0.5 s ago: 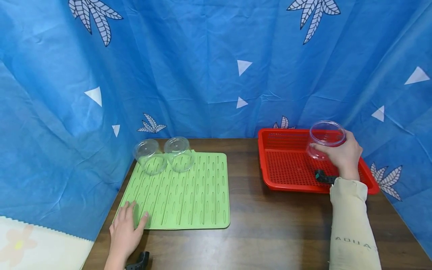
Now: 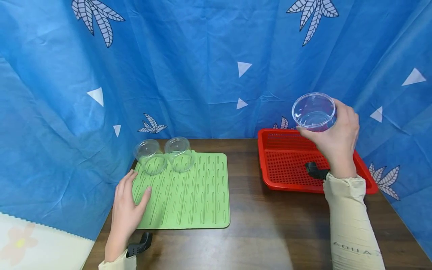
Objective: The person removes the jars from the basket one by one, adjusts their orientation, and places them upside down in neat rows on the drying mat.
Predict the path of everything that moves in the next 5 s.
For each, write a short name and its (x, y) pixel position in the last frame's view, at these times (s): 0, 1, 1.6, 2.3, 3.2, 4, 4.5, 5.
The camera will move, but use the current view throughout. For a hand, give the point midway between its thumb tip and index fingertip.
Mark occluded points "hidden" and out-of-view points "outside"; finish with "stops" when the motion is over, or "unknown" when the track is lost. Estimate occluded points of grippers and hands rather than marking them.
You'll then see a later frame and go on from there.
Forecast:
clear plastic jar: (315, 117) (235, 128) (221, 139) (224, 142) (223, 152) (225, 150) (217, 137) (215, 133)
left hand: (140, 181) (195, 139) (219, 139) (219, 144) (204, 152) (205, 146) (197, 150) (175, 175)
right hand: (318, 112) (234, 127) (221, 135) (218, 142) (250, 144) (246, 142) (236, 129) (219, 125)

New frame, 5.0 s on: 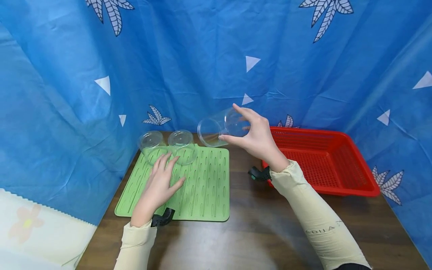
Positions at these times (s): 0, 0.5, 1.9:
clear plastic jar: (222, 127) (212, 133) (206, 146)
left hand: (179, 168) (154, 197) (151, 199)
right hand: (226, 120) (212, 127) (202, 138)

